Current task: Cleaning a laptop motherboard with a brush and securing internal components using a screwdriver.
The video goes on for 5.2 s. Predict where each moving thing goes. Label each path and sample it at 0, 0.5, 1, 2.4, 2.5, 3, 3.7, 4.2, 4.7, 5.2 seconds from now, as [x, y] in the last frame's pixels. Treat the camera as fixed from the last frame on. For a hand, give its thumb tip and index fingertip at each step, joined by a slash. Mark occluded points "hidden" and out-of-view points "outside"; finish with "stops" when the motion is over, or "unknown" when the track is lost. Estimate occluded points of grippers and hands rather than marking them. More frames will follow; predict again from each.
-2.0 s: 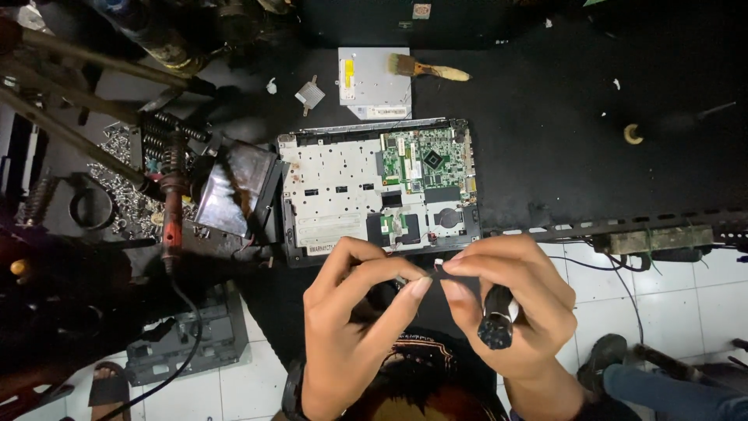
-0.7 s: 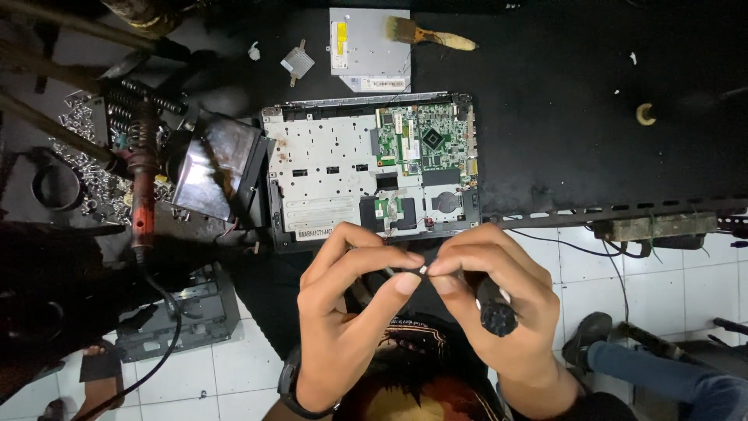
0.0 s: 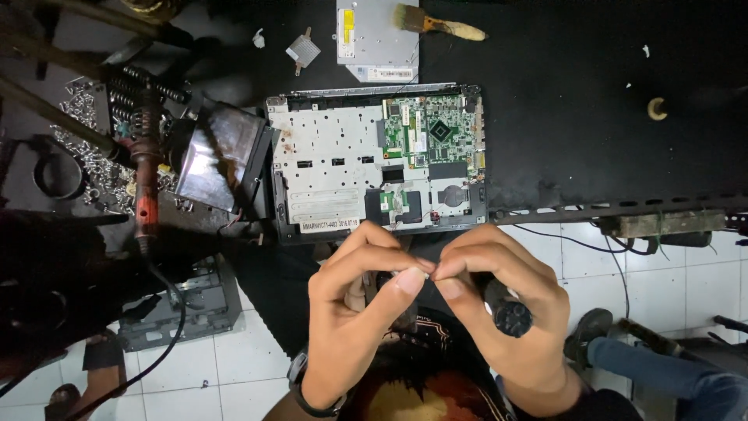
black and silver screwdriver: [507, 309] [498, 310] [492, 325] [499, 303] [500, 303] [499, 305] [508, 333] [501, 329] [500, 334] [501, 336]
left hand: [418, 272]/[427, 268] [414, 271]/[420, 271] [414, 265]/[420, 272] [422, 264]/[428, 264] [424, 263]/[430, 262] [425, 264]/[437, 255] [423, 269]/[432, 257] [432, 276]/[437, 264] stops
right hand: [444, 277]/[438, 276] [438, 271]/[439, 267] [438, 272]/[443, 263] [445, 263]/[449, 266] [447, 263]/[452, 266] [450, 264]/[462, 265] [459, 281]/[457, 272] [451, 274]/[457, 274] [453, 278]/[457, 277] [456, 281]/[459, 278]

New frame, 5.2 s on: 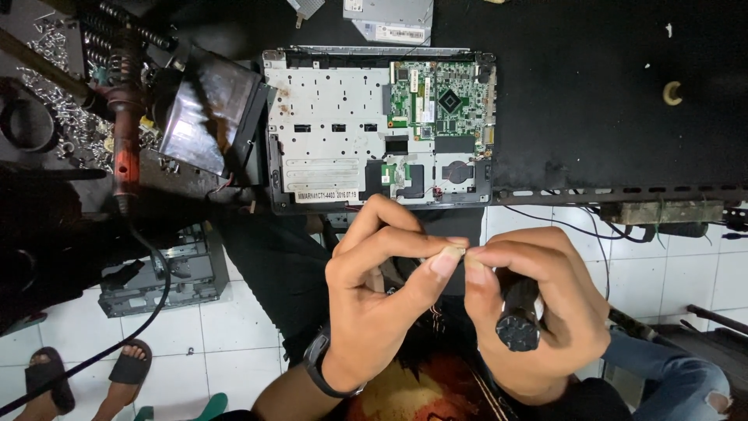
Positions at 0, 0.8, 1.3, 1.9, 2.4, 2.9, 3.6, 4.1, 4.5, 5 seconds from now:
black and silver screwdriver: [519, 318] [517, 331] [521, 330] [512, 326] [512, 325] [559, 291] [577, 287] [582, 288] [589, 290] [560, 337]
small laptop cooling fan with wire: [395, 276] [399, 285] [399, 284] [401, 281] [400, 277] [415, 291] [417, 300] [419, 301] [416, 300] [410, 297]
left hand: [451, 255]/[457, 239] [454, 262]/[458, 245] [456, 262]/[460, 246] [455, 259]/[456, 244] [452, 255]/[457, 239] [458, 276]/[474, 260] [479, 296]/[480, 287] [481, 301]/[480, 291] [479, 297]/[478, 291] [472, 281]/[467, 267]
right hand: [474, 259]/[474, 256] [469, 267]/[477, 259] [474, 262]/[483, 258] [474, 256]/[474, 256] [471, 269]/[477, 253] [485, 266]/[477, 261] [493, 282]/[497, 278] [499, 282]/[500, 275] [502, 284]/[505, 275] [496, 296]/[496, 270]

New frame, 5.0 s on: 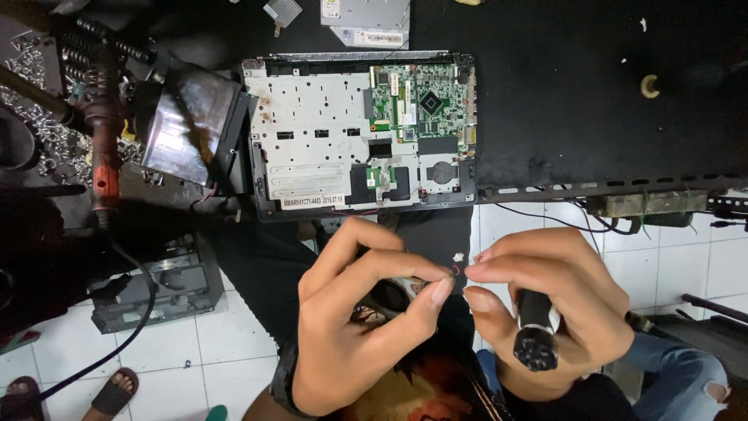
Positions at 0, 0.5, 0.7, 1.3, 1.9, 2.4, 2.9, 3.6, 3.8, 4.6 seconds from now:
black and silver screwdriver: [535, 332] [526, 316] [521, 307] [497, 303] [497, 302] [496, 303] [499, 303] [518, 308] [513, 304] [512, 309]
small laptop cooling fan with wire: [388, 299] [389, 300] [389, 298] [381, 287] [379, 276] [381, 278] [380, 279] [378, 278] [377, 281] [381, 284]
left hand: [448, 280]/[442, 267] [446, 283]/[443, 268] [444, 280]/[442, 266] [432, 265]/[436, 256] [423, 259]/[426, 262] [426, 263]/[431, 265] [431, 263]/[433, 261] [430, 258]/[432, 253] [429, 261]/[432, 253] [433, 265]/[436, 256]
right hand: [473, 294]/[473, 268] [465, 272]/[462, 265] [462, 264]/[460, 264] [450, 265]/[449, 267] [450, 262]/[447, 267] [448, 269]/[450, 271] [450, 267]/[453, 271] [461, 261]/[459, 261] stops

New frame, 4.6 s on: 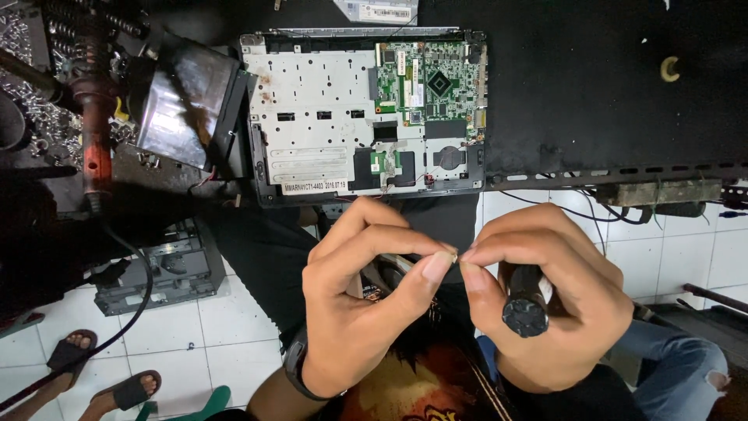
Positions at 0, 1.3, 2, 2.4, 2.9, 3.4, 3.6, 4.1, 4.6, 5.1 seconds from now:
black and silver screwdriver: [525, 304] [515, 310] [508, 309] [516, 308] [516, 313] [510, 314] stops
right hand: [465, 251]/[469, 256] [463, 255]/[464, 256] [461, 259]/[463, 252] [461, 260]/[464, 254] [465, 253]/[467, 257] [467, 262]/[466, 254] stops

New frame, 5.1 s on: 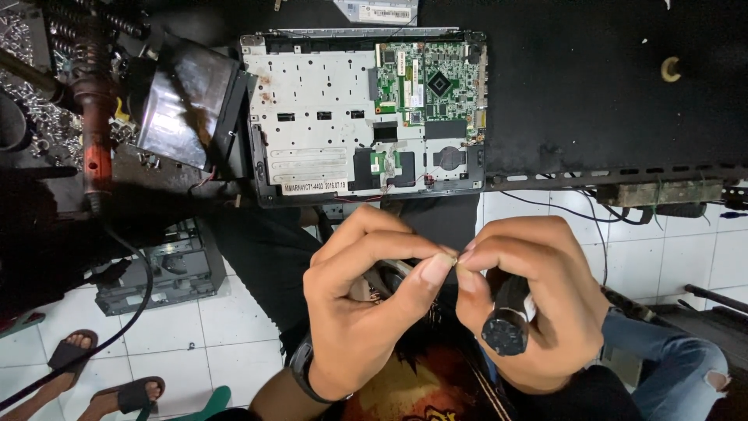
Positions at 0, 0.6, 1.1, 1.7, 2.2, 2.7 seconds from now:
black and silver screwdriver: [508, 318] [476, 235] [432, 250] [427, 242] stops
small laptop cooling fan with wire: [387, 280] [337, 233] [291, 144] outside outside outside
left hand: [442, 258]/[445, 249] [331, 203]/[352, 189] [293, 137]/[281, 109] outside [222, 4]/outside outside
right hand: [466, 268]/[466, 254] [438, 234]/[440, 227] [417, 253]/[413, 261] [415, 245]/[408, 251] [415, 245]/[419, 235] [417, 245]/[408, 244]

